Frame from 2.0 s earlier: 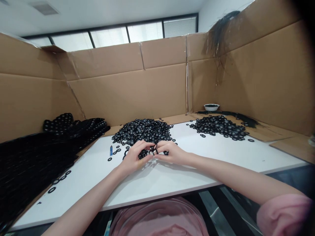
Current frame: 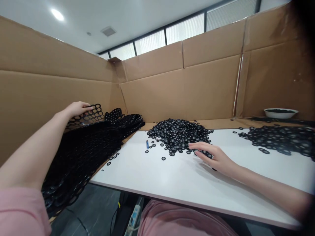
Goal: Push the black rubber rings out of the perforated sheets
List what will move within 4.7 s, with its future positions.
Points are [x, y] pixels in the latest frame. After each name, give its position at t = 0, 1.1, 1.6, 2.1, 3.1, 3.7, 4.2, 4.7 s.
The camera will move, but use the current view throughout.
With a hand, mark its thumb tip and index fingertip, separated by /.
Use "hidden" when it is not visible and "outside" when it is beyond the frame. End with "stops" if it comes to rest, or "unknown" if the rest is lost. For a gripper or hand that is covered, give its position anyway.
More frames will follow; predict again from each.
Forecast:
emptied black rubber lattice sheet: [85, 117] hidden [69, 132] hidden hidden hidden hidden hidden
black perforated sheet filled with rings: [113, 115] [113, 115] [113, 115] [113, 115] [113, 115] [113, 115] [113, 112] [115, 99]
right hand: [196, 153]/[190, 149] [196, 155]/[189, 150] [196, 155]/[188, 152] [196, 156]/[189, 153] [196, 158]/[188, 154] [195, 159]/[187, 156] [196, 156]/[187, 153] [196, 154]/[188, 152]

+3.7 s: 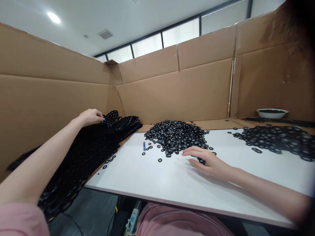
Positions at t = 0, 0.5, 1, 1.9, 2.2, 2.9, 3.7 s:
black perforated sheet filled with rings: [111, 118] [110, 115] [111, 101] [160, 130] [168, 131] [176, 169] [180, 168]
left hand: [105, 119]/[102, 119] [125, 120]/[122, 114] [117, 97]/[114, 94] [150, 121]/[152, 113] [155, 122]/[159, 111] [144, 158]/[153, 146] [155, 159]/[157, 159]
right hand: [191, 160]/[183, 157] [191, 157]/[183, 155] [192, 156]/[184, 153] [195, 148]/[190, 142] [194, 159]/[188, 132] [205, 168]/[200, 163] [207, 167]/[205, 158]

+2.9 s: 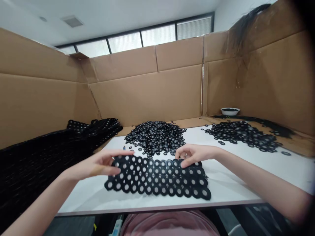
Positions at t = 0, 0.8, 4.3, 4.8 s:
black perforated sheet filled with rings: [157, 176] [161, 172] stops
left hand: [120, 170]/[132, 154] [135, 168]/[138, 166] [127, 133]/[128, 130] [128, 148]/[130, 141]
right hand: [183, 170]/[179, 164] [186, 166]/[184, 158] unknown

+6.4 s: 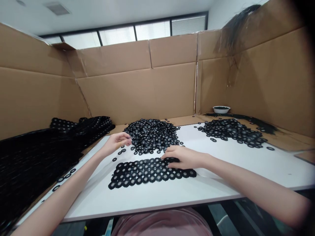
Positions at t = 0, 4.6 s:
right hand: [169, 167]/[162, 161] [155, 157]/[148, 159]

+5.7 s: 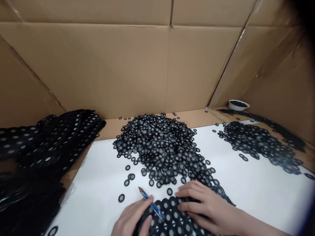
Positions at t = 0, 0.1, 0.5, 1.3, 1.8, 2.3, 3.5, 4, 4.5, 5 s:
short blue pencil: hidden [153, 199] [155, 198] [159, 206] [163, 207] [162, 206] [162, 215] stops
right hand: [194, 213]/[178, 210] [196, 213]/[180, 209] [206, 218]/[190, 214] [201, 225]/[189, 223] stops

